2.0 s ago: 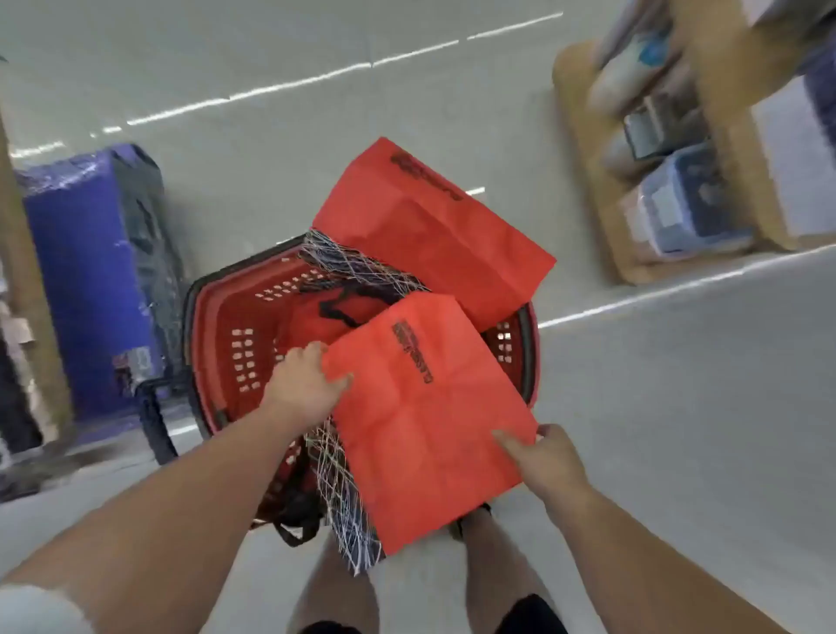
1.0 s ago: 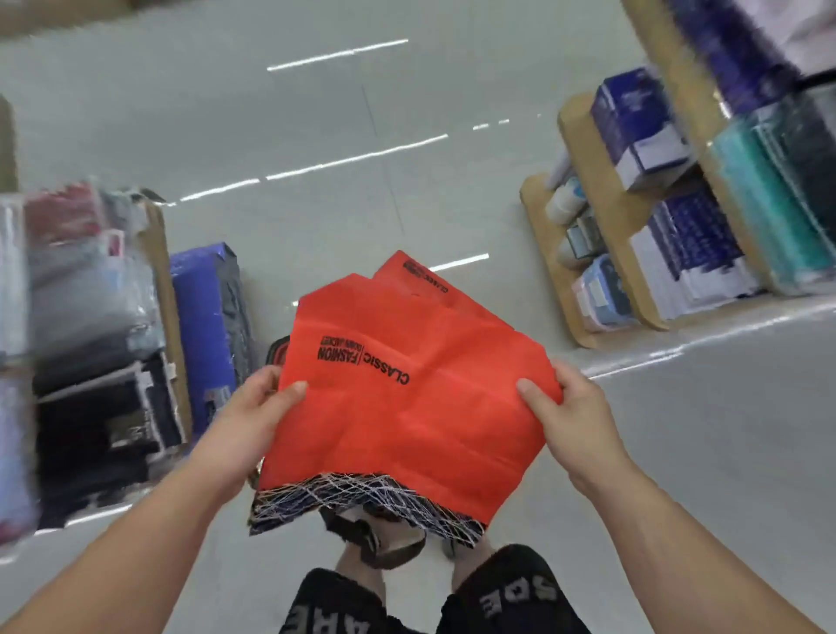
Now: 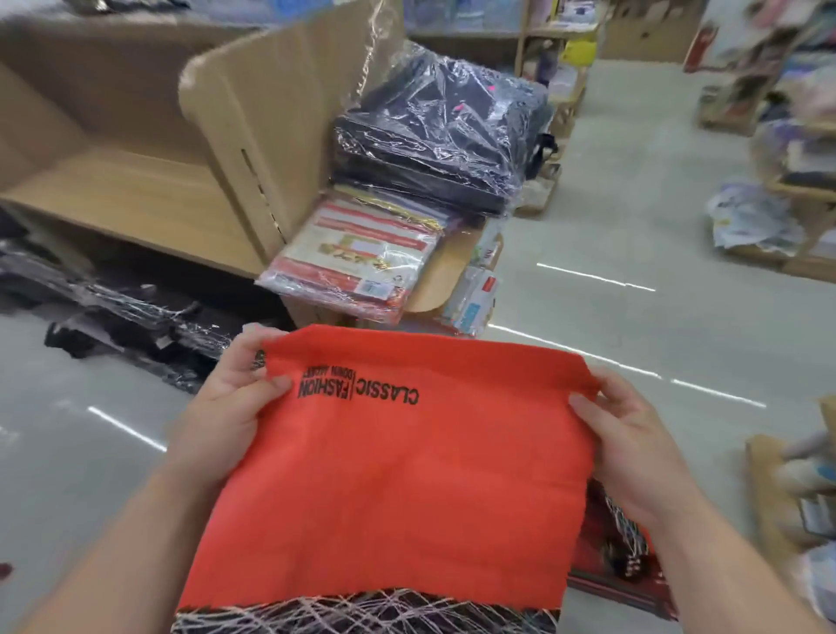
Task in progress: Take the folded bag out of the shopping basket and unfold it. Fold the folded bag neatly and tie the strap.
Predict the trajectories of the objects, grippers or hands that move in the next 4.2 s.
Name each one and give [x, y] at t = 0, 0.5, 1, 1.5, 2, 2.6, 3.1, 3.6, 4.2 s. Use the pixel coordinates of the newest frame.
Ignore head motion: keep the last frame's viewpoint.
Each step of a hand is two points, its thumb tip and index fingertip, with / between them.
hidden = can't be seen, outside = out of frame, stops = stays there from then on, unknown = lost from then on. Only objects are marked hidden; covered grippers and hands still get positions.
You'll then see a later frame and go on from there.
red tote bag with black handles: [398, 484] [218, 469] [112, 359] [20, 263] outside [45, 143] [71, 171] [68, 176] [89, 185]
left hand: [291, 379]/[295, 343] [118, 403]/[96, 388] outside outside outside [23, 160]/[21, 155] [33, 184]/[31, 153] [18, 201]/[30, 189] [57, 182]/[55, 172]
right hand: [564, 401]/[559, 377] [351, 363]/[327, 345] [178, 269]/[174, 261] [15, 222]/[8, 194] outside [63, 200]/[67, 192] [83, 223]/[93, 200] [81, 215]/[79, 205] [119, 198]/[128, 191]

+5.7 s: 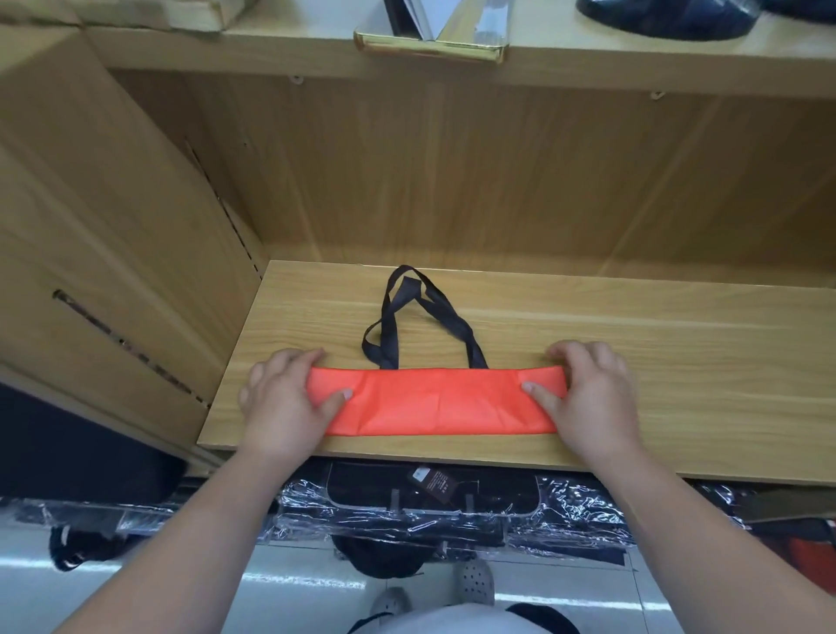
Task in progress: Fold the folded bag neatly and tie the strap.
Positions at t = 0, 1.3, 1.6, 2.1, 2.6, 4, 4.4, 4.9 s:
red tote bag with black handles: [438, 400] [421, 392] [429, 367] [504, 378] [497, 368] [507, 400] [490, 407] [488, 406]
left hand: [348, 389]/[321, 353] [331, 364]/[310, 339] [346, 327]/[357, 319] [535, 386]/[506, 351] [550, 414]/[514, 371] [533, 461]/[538, 402] [484, 388]/[477, 373] [486, 385]/[454, 379]
right hand: [529, 387]/[548, 360] [425, 460]/[411, 398] [488, 429]/[467, 384] [545, 399]/[537, 365] [546, 389]/[539, 362] [523, 411]/[519, 402] [492, 382]/[496, 379] [483, 374]/[485, 376]

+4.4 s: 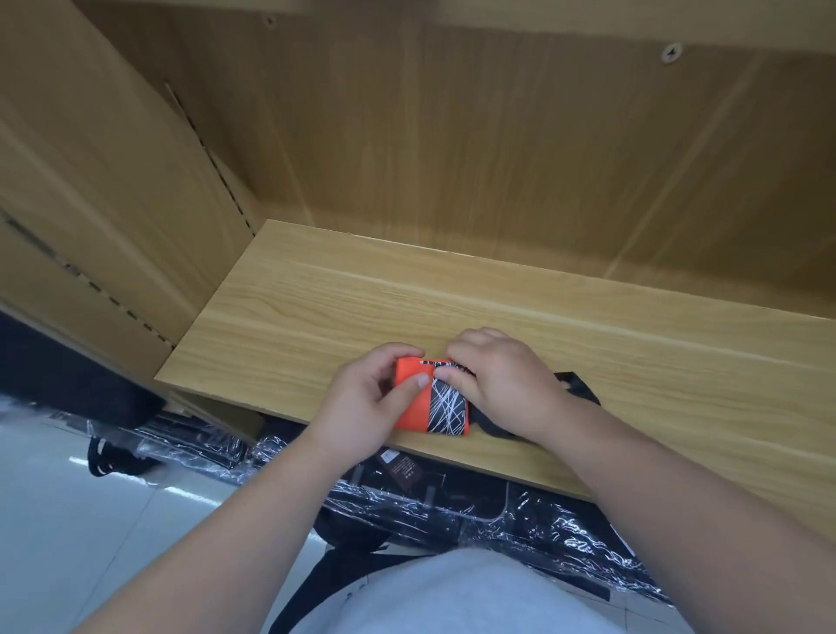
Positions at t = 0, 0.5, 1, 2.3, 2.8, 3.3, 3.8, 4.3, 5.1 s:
red tote bag with black handles: [432, 396] [435, 396] [413, 359] [412, 286] [414, 348] [413, 334] [411, 387] [441, 382] [435, 386]
left hand: [426, 375]/[425, 358] [432, 373]/[410, 362] [417, 335]/[396, 327] [399, 258]/[379, 222] [401, 331]/[389, 295] [426, 312]/[410, 275] [415, 366]/[390, 329] [464, 364]/[466, 364] [436, 347]/[445, 358]
right hand: [437, 369]/[453, 369] [436, 361]/[439, 363] [495, 385]/[490, 380] [519, 356]/[505, 387] [577, 276]/[537, 348] [521, 354]/[492, 338] [480, 368]/[466, 380] [446, 403]/[465, 361] [471, 377]/[474, 398]

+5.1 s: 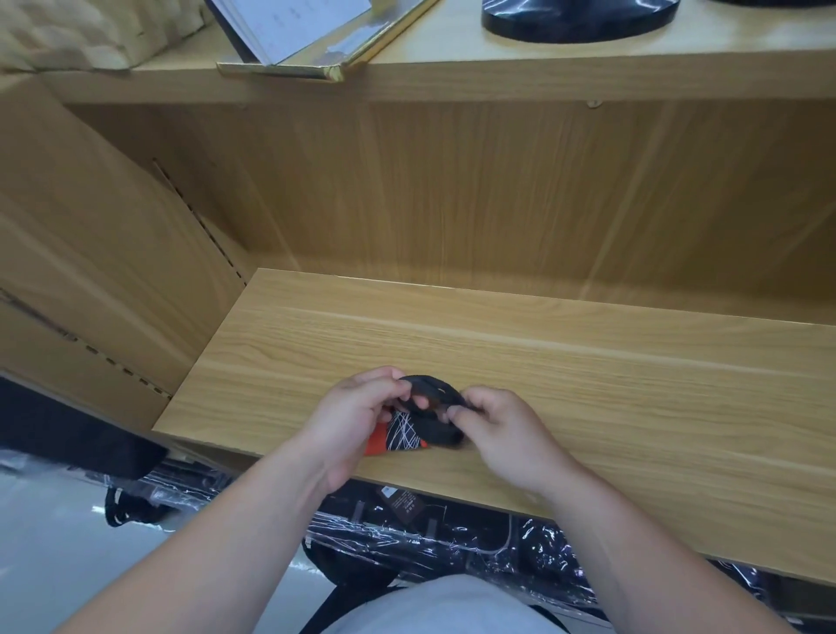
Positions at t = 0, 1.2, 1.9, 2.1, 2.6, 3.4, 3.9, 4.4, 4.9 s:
red tote bag with black handles: [411, 421] [383, 417] [394, 413] [398, 402] [403, 405] [416, 418] [422, 418] [434, 415] [436, 431]
left hand: [408, 382]/[418, 393] [374, 387]/[375, 391] [375, 380]/[379, 392] [375, 369]/[379, 384] [387, 364]/[385, 381] [410, 383]/[404, 390] [413, 370]/[429, 380] [420, 368]/[432, 390] [425, 372]/[435, 390]
right hand: [449, 408]/[453, 429] [408, 379]/[405, 399] [412, 376]/[403, 391] [420, 373]/[418, 392] [419, 368]/[416, 350] [433, 366]/[429, 381] [434, 363]/[433, 381] [442, 357]/[438, 377] [443, 368]/[446, 385]

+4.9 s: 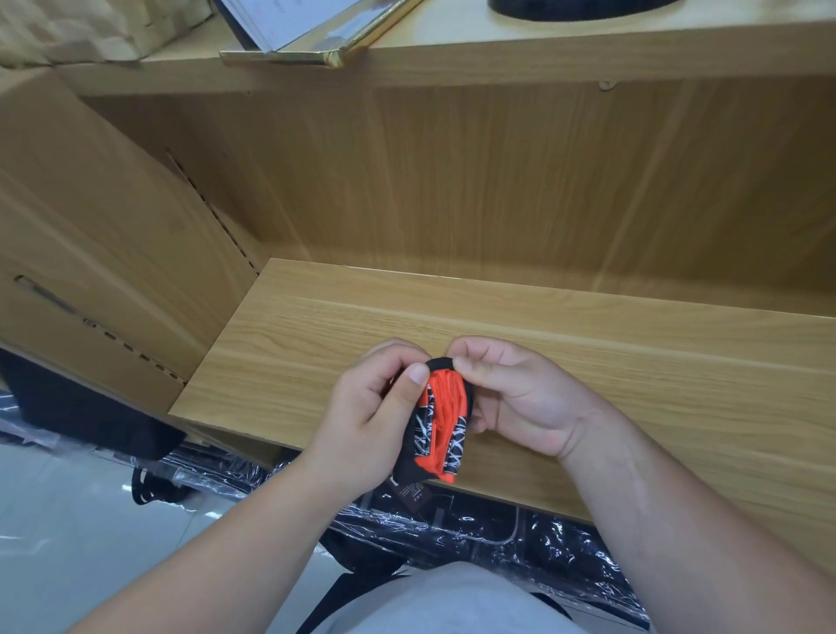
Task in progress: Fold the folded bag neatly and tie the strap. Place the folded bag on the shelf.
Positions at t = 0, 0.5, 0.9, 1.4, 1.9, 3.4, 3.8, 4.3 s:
red tote bag with black handles: [436, 421] [416, 392] [411, 418] [405, 408] [392, 402] [331, 275] [326, 271] [324, 289]
left hand: [426, 363]/[437, 381] [404, 345]/[419, 334] [424, 385]/[424, 351] [396, 352]/[371, 372] [402, 375]/[382, 363] [340, 300]/[330, 262] [334, 289]/[325, 259] [443, 493]/[454, 450]
right hand: [444, 359]/[447, 375] [430, 344]/[427, 355] [419, 394]/[415, 368] [422, 367]/[408, 376] [408, 363]/[413, 380] [361, 285]/[376, 275] [372, 284]/[401, 273] [593, 579]/[623, 570]

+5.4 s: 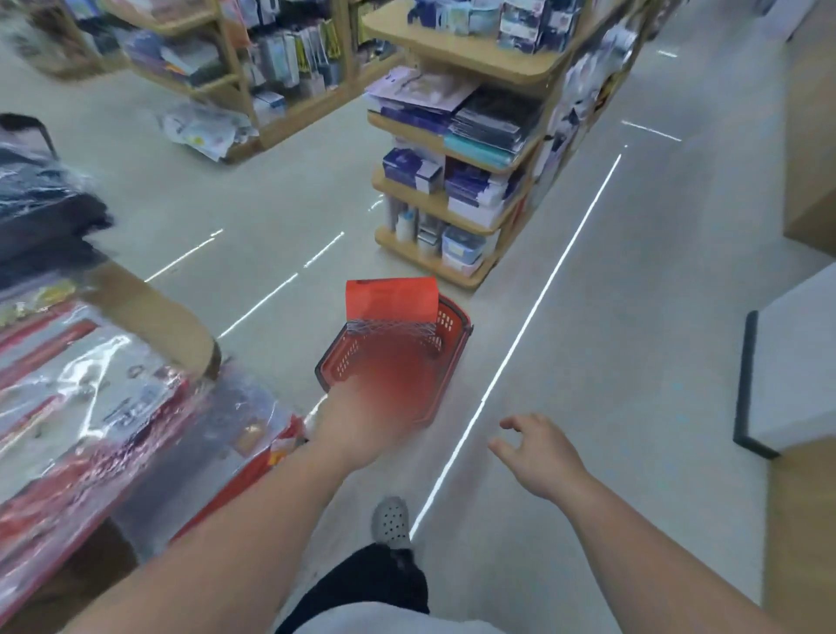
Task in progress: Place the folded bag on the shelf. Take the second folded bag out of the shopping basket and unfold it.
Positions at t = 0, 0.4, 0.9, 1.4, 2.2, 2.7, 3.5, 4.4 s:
red tote bag with black handles: [392, 305] [392, 305] [392, 305] [394, 302] [388, 238] [380, 211] [322, 516] hidden
left hand: [405, 417]/[388, 392] [413, 286]/[398, 282] [389, 256]/[373, 257] [364, 289]/[349, 291] [328, 231]/[332, 228] [318, 206]/[318, 196] outside unknown
right hand: [487, 440]/[500, 428] [472, 297]/[477, 297] [449, 258]/[453, 263] [429, 282]/[435, 292] [438, 214]/[432, 219] [420, 180]/[401, 171] [309, 364]/[317, 362] unknown

